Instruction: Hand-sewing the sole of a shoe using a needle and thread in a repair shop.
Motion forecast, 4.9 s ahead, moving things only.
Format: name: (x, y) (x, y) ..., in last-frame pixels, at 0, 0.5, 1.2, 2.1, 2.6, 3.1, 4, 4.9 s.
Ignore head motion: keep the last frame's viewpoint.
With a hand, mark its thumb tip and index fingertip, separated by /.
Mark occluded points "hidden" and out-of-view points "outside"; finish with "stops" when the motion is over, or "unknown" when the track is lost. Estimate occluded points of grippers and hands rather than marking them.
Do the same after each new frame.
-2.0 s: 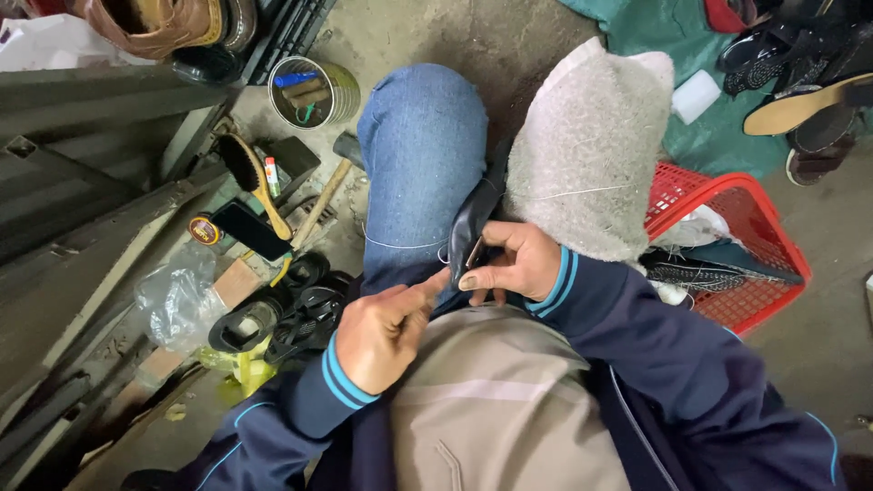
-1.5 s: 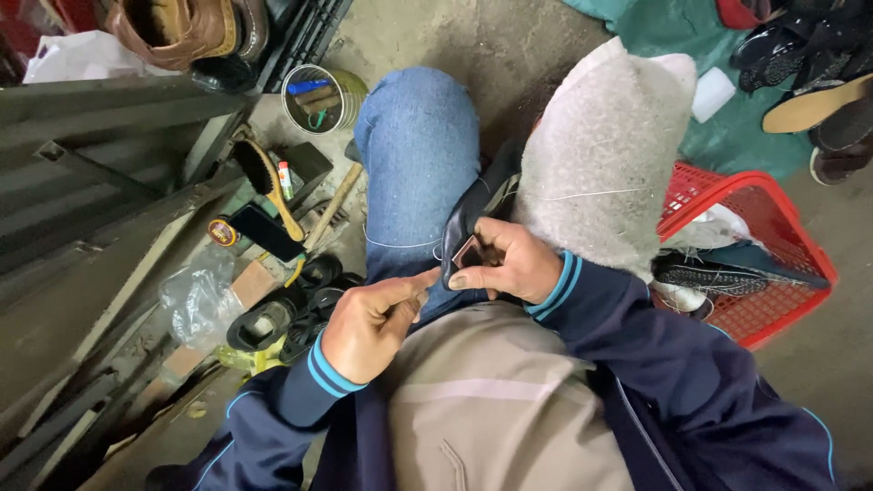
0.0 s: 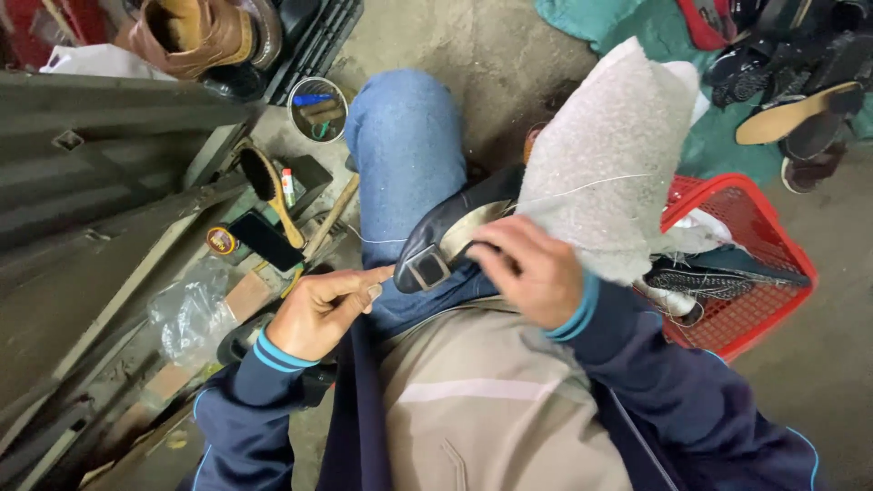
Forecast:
white thread: (587, 185) (509, 244) (503, 278) (575, 244) (571, 245) (573, 243) (580, 233) (587, 231)
left hand: (378, 289)/(397, 273) (374, 288)/(391, 271) (377, 287)/(396, 271) (370, 290)/(382, 274) (371, 289)/(388, 275) (380, 287)/(401, 272) (386, 288)/(396, 269) (397, 286)/(375, 291)
right hand: (476, 245)/(469, 234) (529, 233)/(529, 229) (540, 285)/(529, 284) (452, 261)/(435, 260) (457, 264)/(437, 262) (455, 265)/(429, 259) (467, 264)/(455, 250) (472, 237)/(458, 237)

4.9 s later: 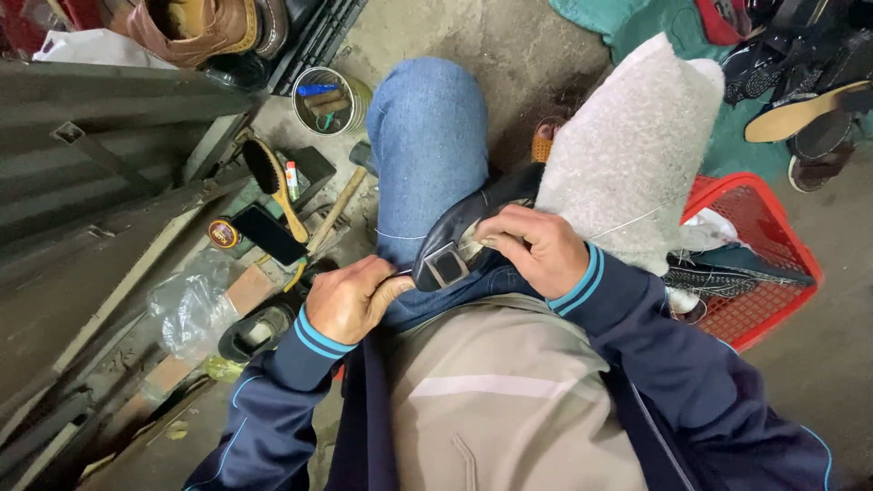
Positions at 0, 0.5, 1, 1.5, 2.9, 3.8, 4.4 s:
black shoe with square buckle: (467, 229) (468, 229) (458, 231) (517, 217) (510, 207) (561, 201) (561, 201)
stitching awl: (396, 276) (392, 280) (369, 271) (409, 267) (355, 239) (429, 238) (466, 227)
white thread: (607, 230) (604, 235) (395, 260) (460, 210) (448, 233) (498, 242) (580, 209)
left hand: (411, 282)/(388, 286) (414, 284)/(370, 303) (406, 278)/(352, 295) (454, 273)/(444, 265) (385, 234)/(390, 231) (466, 238)/(473, 228) (516, 243)/(516, 209)
right hand: (489, 233)/(474, 234) (474, 239)/(465, 237) (423, 293)/(466, 238) (497, 250)/(510, 166) (478, 238)/(493, 171) (657, 192)/(671, 214) (644, 189)/(668, 169)

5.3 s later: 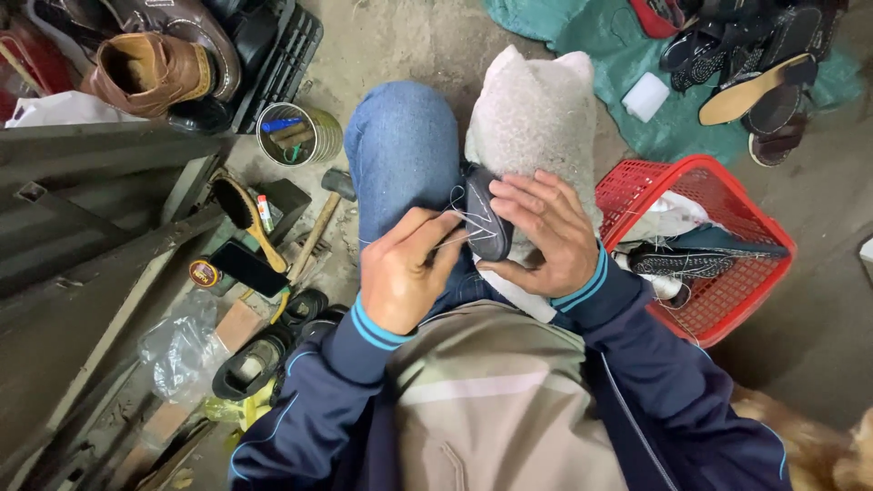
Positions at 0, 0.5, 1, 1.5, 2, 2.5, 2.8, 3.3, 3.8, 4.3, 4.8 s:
black shoe with square buckle: (486, 215) (491, 215) (492, 210) (492, 210) (492, 210) (486, 209) (413, 228) (412, 235) (421, 239) (417, 242) (506, 219)
stitching awl: (434, 251) (328, 266) (240, 280) (444, 258) (463, 265) (476, 261) (318, 281) (293, 255) (298, 265) (327, 279) (394, 280)
white thread: (467, 222) (470, 250) (400, 239) (488, 228) (603, 185) (569, 203) (473, 238) (422, 252) (438, 256) (438, 261) (476, 219)
left hand: (463, 231)/(463, 224) (450, 298)/(452, 303) (265, 273)/(252, 262) (475, 248)/(485, 247) (488, 256)/(507, 246) (510, 246)/(474, 271) (365, 269)/(339, 299) (332, 241)/(315, 273) (343, 243)/(326, 280) (388, 261)/(354, 300) (434, 263)/(421, 269)
right hand: (469, 259)/(487, 198) (478, 260)/(496, 197) (518, 231)/(521, 208) (570, 185)/(576, 191) (650, 173)/(637, 193) (692, 132)/(669, 157) (560, 211)/(557, 201) (421, 252)/(439, 265) (439, 257)/(451, 260) (393, 308)/(402, 208) (526, 272)/(528, 167)

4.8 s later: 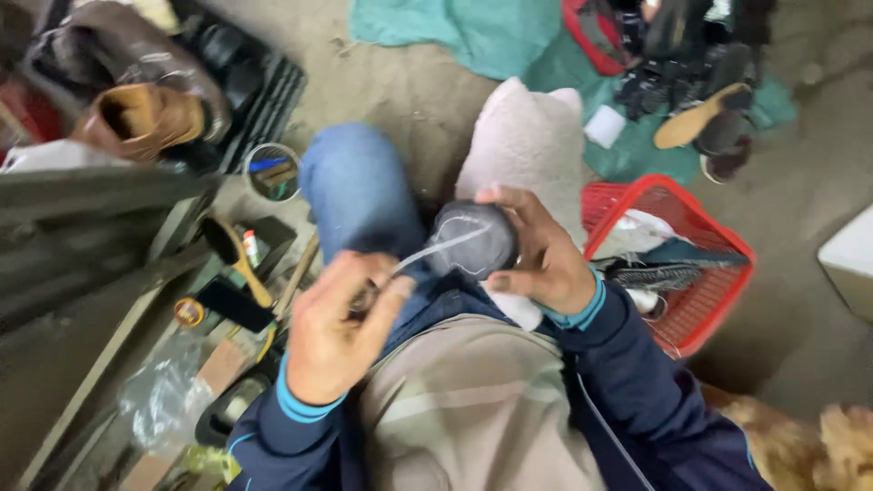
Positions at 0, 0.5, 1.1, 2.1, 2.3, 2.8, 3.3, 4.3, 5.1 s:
black shoe with square buckle: (473, 239) (508, 245) (494, 256) (452, 244) (411, 232) (416, 257) (413, 256) (394, 278) (402, 262)
stitching awl: (368, 296) (502, 269) (527, 269) (433, 288) (366, 283) (357, 289) (360, 277) (334, 343) (336, 333)
white thread: (443, 239) (460, 221) (461, 229) (422, 221) (364, 240) (376, 261) (382, 260) (377, 270) (355, 292)
left hand: (405, 279)/(393, 285) (470, 313)/(488, 275) (482, 312)/(513, 276) (381, 341)/(419, 294) (333, 324)/(364, 286) (318, 337)/(349, 296) (328, 320)/(358, 282) (311, 374)/(341, 341) (321, 352)/(341, 326)
right hand: (491, 285)/(487, 191) (590, 229)/(529, 202) (564, 247)/(510, 214) (462, 287)/(443, 208) (399, 278)/(378, 212) (406, 289)/(382, 246) (407, 288)/(385, 249) (372, 331)/(348, 251) (367, 321)/(355, 241)

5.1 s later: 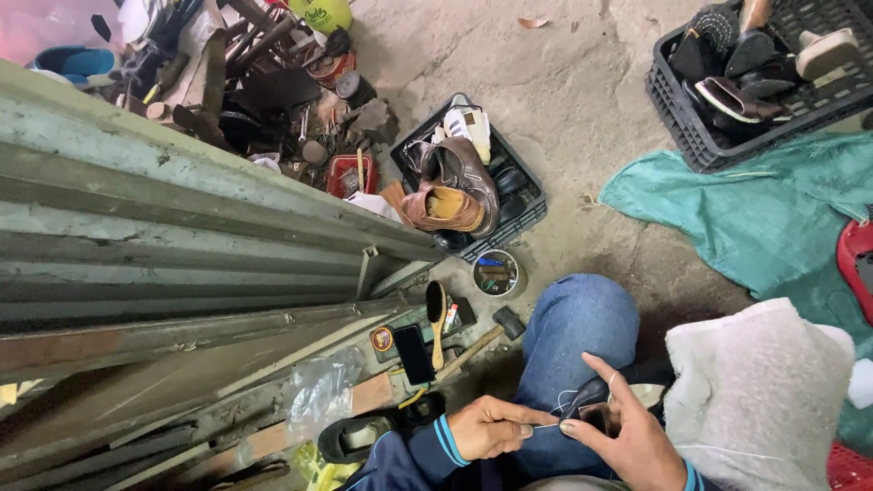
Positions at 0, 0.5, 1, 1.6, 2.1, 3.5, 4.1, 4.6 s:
black shoe with square buckle: (611, 396) (617, 398) (620, 392) (618, 393) (616, 391) (619, 412) (621, 400) (626, 405)
white thread: (567, 400) (574, 399) (582, 395) (581, 396) (581, 395) (656, 425) (580, 395) (632, 418)
left hand: (523, 434)/(549, 422) (527, 435)/(555, 429) (527, 432)/(561, 425) (542, 434)/(565, 424) (545, 433)/(566, 421) (536, 434)/(555, 425) (546, 423)/(563, 417) (543, 436)/(566, 426)
right hand: (569, 432)/(585, 358) (580, 433)/(599, 360) (587, 430)/(596, 357) (584, 427)/(590, 354) (583, 426)/(589, 352) (681, 459)/(678, 428) (597, 432)/(601, 437) (602, 431)/(600, 426)

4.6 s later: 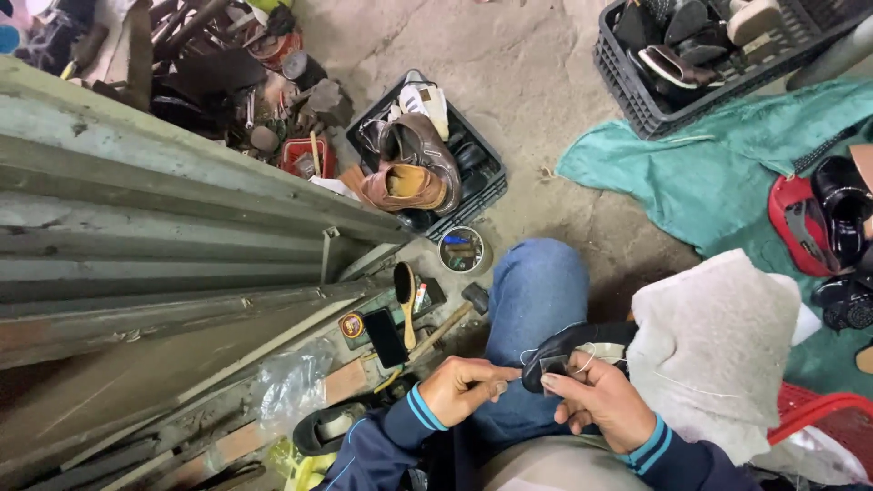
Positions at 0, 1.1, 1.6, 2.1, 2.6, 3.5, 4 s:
stitching awl: (510, 379) (510, 376) (511, 372) (506, 378) (514, 383) (528, 388) (533, 385)
white thread: (578, 364) (571, 356) (574, 351) (587, 366) (589, 376) (559, 345) (562, 346)
left hand: (497, 390)/(518, 378) (491, 385)/(513, 379) (491, 381)/(512, 382) (484, 389)/(510, 381) (494, 394)/(516, 384) (501, 403)/(529, 386) (510, 400)/(535, 387)
right hand: (552, 380)/(551, 377) (537, 369)/(535, 371) (540, 364)/(538, 368) (558, 374)/(552, 385) (558, 387)/(558, 391) (562, 382)/(557, 387) (567, 382)/(563, 384)

